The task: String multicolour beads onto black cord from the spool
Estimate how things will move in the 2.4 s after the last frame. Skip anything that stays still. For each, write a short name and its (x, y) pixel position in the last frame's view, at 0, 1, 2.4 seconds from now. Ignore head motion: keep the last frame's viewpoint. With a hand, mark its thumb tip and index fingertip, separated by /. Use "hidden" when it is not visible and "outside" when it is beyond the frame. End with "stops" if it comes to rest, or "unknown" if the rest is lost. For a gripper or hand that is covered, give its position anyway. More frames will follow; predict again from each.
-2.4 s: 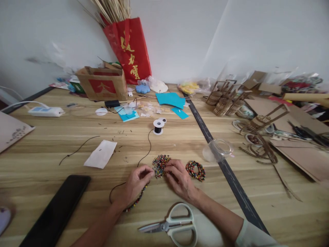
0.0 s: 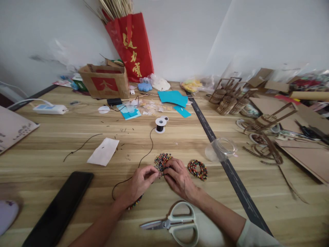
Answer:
left hand: (158, 173)/(159, 177) (159, 173)/(157, 178) (161, 180)/(161, 184)
right hand: (166, 174)/(163, 175) (166, 174)/(162, 175) (166, 181)/(164, 181)

